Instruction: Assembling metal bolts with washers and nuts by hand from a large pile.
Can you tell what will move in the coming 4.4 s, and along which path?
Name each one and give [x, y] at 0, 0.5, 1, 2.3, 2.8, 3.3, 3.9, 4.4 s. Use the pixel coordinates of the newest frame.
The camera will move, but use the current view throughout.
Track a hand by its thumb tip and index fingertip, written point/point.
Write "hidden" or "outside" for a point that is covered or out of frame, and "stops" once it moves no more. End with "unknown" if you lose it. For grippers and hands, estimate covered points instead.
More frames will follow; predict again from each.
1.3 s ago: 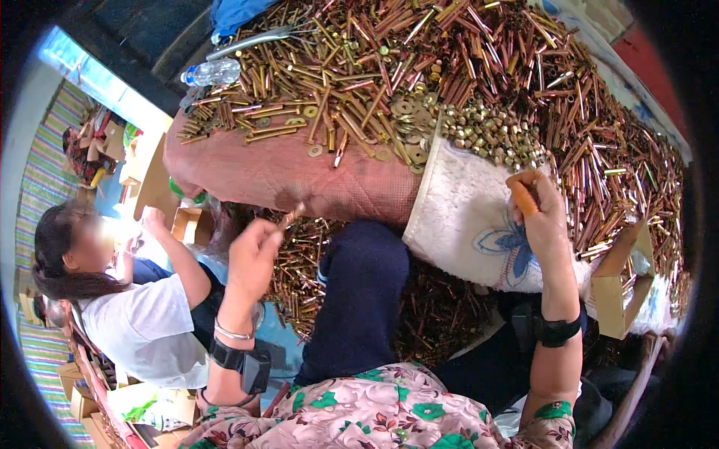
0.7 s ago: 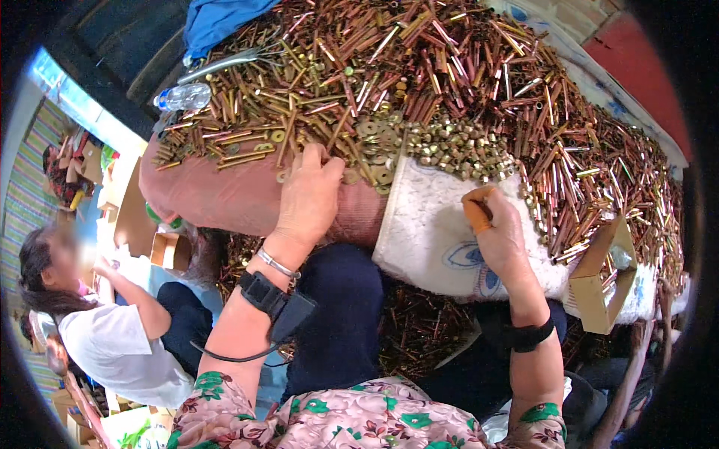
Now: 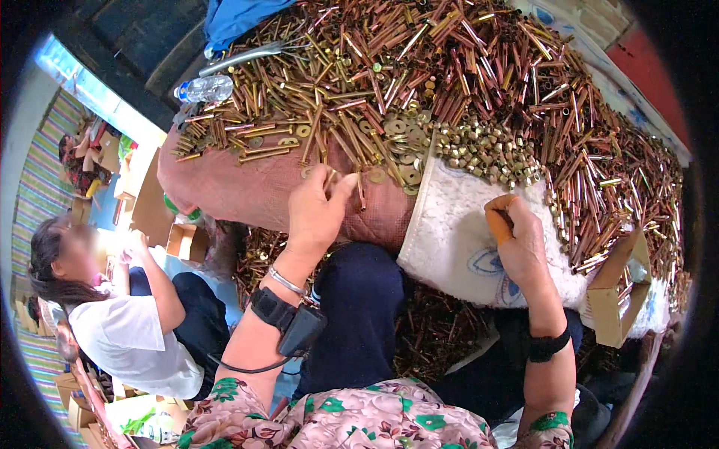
long brass bolt: [329, 182] [353, 190] [328, 197] [393, 200] [384, 225] [337, 215] [354, 210] [385, 212]
flat metal washer: hidden hidden [412, 188] [409, 186] [378, 227] hidden hidden hidden
copper-colored metal sleeve: [361, 191] [361, 191] [361, 191] [361, 191] [361, 191] [362, 193] [392, 169] [418, 181]
left hand: [342, 174]/[331, 182] [359, 197]/[346, 202] [333, 205]/[343, 190] [386, 216]/[391, 218] [373, 233]/[380, 222] [326, 221]/[334, 229] [343, 227]/[350, 231] [364, 233]/[363, 236]
right hand: [490, 215]/[494, 210] [433, 186]/[436, 175] [417, 182]/[426, 165] [410, 195]/[413, 176] [386, 238]/[388, 211] [385, 194]/[361, 180] [399, 166]/[389, 157] [422, 177]/[413, 170]

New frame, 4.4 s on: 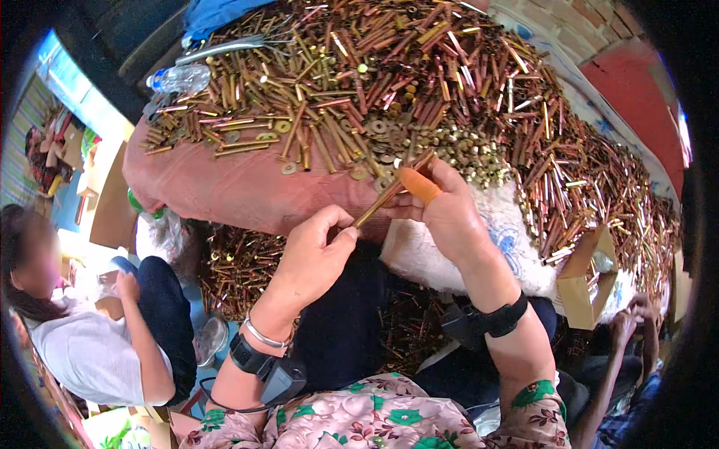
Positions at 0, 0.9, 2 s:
long brass bolt: [374, 208] [458, 214] [401, 192]
copper-colored metal sleeve: [407, 178] [469, 204] [402, 196]
left hand: [353, 229]/[351, 232] [422, 201]/[437, 213] [411, 217]/[417, 213]
right hand: [411, 175]/[401, 168] [483, 185]/[478, 181] [423, 158]/[430, 150]

